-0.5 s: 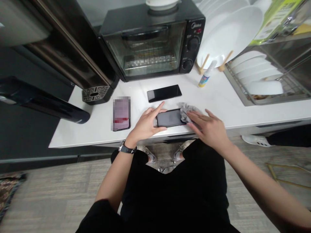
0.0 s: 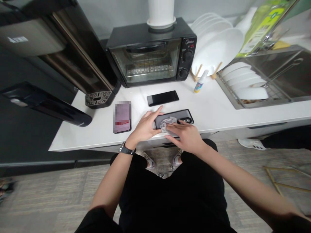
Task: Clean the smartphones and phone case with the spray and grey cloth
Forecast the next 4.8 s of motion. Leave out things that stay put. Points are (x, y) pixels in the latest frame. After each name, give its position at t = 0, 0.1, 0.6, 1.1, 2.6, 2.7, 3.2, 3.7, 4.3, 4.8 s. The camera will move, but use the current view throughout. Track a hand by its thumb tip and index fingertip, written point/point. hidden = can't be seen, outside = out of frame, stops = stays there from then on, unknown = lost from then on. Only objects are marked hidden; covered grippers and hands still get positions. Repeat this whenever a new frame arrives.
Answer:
grey cloth: (168, 125) (180, 121) (163, 124) (161, 124) (164, 123) (175, 124) (162, 123) (159, 121) (158, 120) (177, 118)
right hand: (165, 135)/(164, 126) (177, 131)/(176, 124) (155, 137)/(157, 126) (156, 136)/(160, 121) (157, 140)/(158, 127) (175, 134)/(173, 125) (158, 139)/(159, 127) (155, 133)/(158, 121) (152, 136)/(157, 120) (169, 131)/(174, 116)

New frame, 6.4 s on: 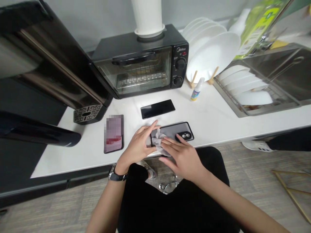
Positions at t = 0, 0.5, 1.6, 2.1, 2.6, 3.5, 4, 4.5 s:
grey cloth: (159, 140) (152, 138) (179, 135) (170, 142) (154, 143) (182, 137) (169, 141) (177, 129)
right hand: (159, 159)/(158, 145) (147, 155)/(151, 138) (173, 147)/(177, 130) (173, 154)/(172, 139) (150, 163)/(154, 144) (179, 147)/(180, 132) (167, 147)/(166, 134) (168, 141)/(172, 127)

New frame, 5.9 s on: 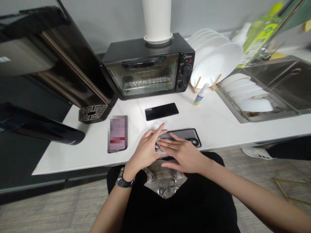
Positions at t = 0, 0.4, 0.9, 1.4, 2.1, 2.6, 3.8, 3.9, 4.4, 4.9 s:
grey smartphone in black-edged case: (179, 139) (175, 139) (174, 138) (173, 138) (174, 137) (172, 138) (172, 138) (170, 140) (172, 133) (176, 132)
grey cloth: (163, 143) (183, 139) (157, 144) (187, 145) (161, 141) (171, 142) (178, 136) (178, 137) (204, 125) (153, 147)
left hand: (165, 150)/(165, 123) (167, 152)/(162, 122) (160, 148)/(162, 124) (165, 149)/(161, 123) (161, 148)/(161, 123) (163, 150)/(161, 124) (164, 148)/(158, 132) (164, 146)/(157, 129) (164, 138)/(164, 136) (160, 142)/(160, 149)
right hand: (163, 165)/(159, 146) (185, 153)/(180, 136) (157, 165)/(153, 146) (197, 148)/(186, 142) (162, 157)/(158, 145) (177, 152)/(170, 141) (183, 143)/(178, 137) (182, 144)/(177, 139) (207, 133)/(197, 126) (152, 154)/(150, 137)

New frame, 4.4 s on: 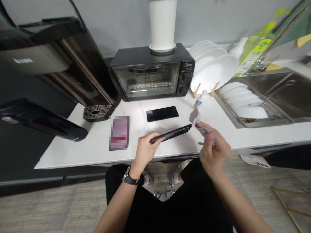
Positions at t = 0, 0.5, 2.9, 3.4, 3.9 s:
grey cloth: (202, 127) (153, 146) (174, 130) (179, 130) (163, 136)
left hand: (164, 138)/(163, 137) (160, 143)/(160, 150) (162, 138)/(163, 142) (165, 140)/(170, 137) (160, 142)/(160, 147)
right hand: (204, 134)/(195, 128) (152, 153)/(151, 137) (157, 140)/(165, 129) (175, 130)/(178, 129) (151, 156)/(151, 137)

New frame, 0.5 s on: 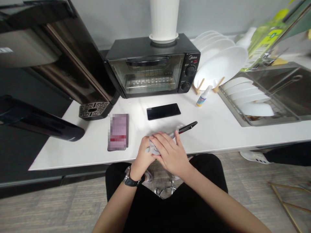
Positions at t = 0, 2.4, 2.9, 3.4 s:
grey cloth: (155, 146) (177, 128) (182, 128) (165, 135)
left hand: (161, 142)/(161, 149) (164, 137)/(165, 141) (167, 139)/(172, 136) (162, 141)/(162, 147)
right hand: (154, 153)/(152, 137) (159, 140)/(167, 128) (178, 129)/(181, 128) (152, 157)/(152, 137)

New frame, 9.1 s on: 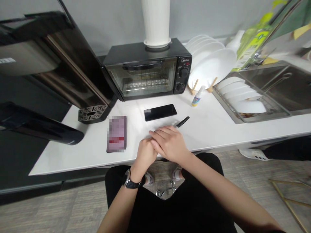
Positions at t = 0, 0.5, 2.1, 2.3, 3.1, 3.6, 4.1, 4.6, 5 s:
grey smartphone in black-edged case: (172, 129) (172, 130) (169, 132) (170, 131) (171, 130) (172, 127) (175, 128) (175, 124) (175, 123)
grey cloth: (168, 128) (167, 130) hidden hidden (150, 144) (184, 119) (169, 123) (176, 113) (170, 124)
right hand: (150, 141)/(148, 134) (152, 135)/(151, 137) (162, 124)/(158, 127) (146, 145)/(143, 135) (150, 140)/(147, 133) (187, 112)/(186, 128) (166, 125)/(162, 120) (165, 117)/(171, 108) (165, 123)/(159, 117)

